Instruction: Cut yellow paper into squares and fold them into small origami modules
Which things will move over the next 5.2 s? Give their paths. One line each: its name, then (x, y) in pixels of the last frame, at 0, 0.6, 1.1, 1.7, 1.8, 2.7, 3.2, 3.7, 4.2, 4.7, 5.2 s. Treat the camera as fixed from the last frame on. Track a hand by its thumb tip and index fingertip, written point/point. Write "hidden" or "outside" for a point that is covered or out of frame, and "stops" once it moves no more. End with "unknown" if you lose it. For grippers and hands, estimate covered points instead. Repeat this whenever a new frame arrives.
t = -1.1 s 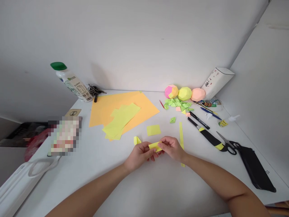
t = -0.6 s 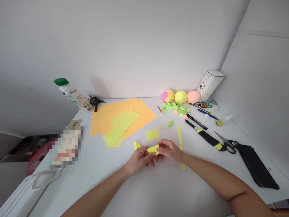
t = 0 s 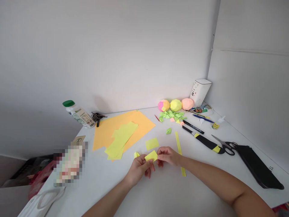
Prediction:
small yellow paper square: (151, 157) (153, 157) (153, 158) (152, 157) (152, 156) (152, 159) (151, 163) (152, 158) (154, 162) (153, 160) (153, 160)
left hand: (154, 158)/(152, 164) (153, 159)/(153, 161) (154, 160)/(155, 153) (152, 157)/(153, 153) (151, 156)/(153, 154) (152, 156)/(154, 157) (150, 158)/(151, 152) (149, 160)/(148, 151) (150, 161)/(146, 148) (151, 161)/(150, 155) (150, 160)/(149, 157)
right hand: (157, 157)/(159, 158) (156, 164)/(154, 153) (157, 159)/(154, 153) (157, 158)/(152, 152) (158, 157)/(152, 152) (156, 156)/(156, 160) (157, 157)/(160, 161) (157, 158)/(157, 159) (156, 162)/(156, 153) (156, 160)/(152, 157) (156, 159)/(152, 158)

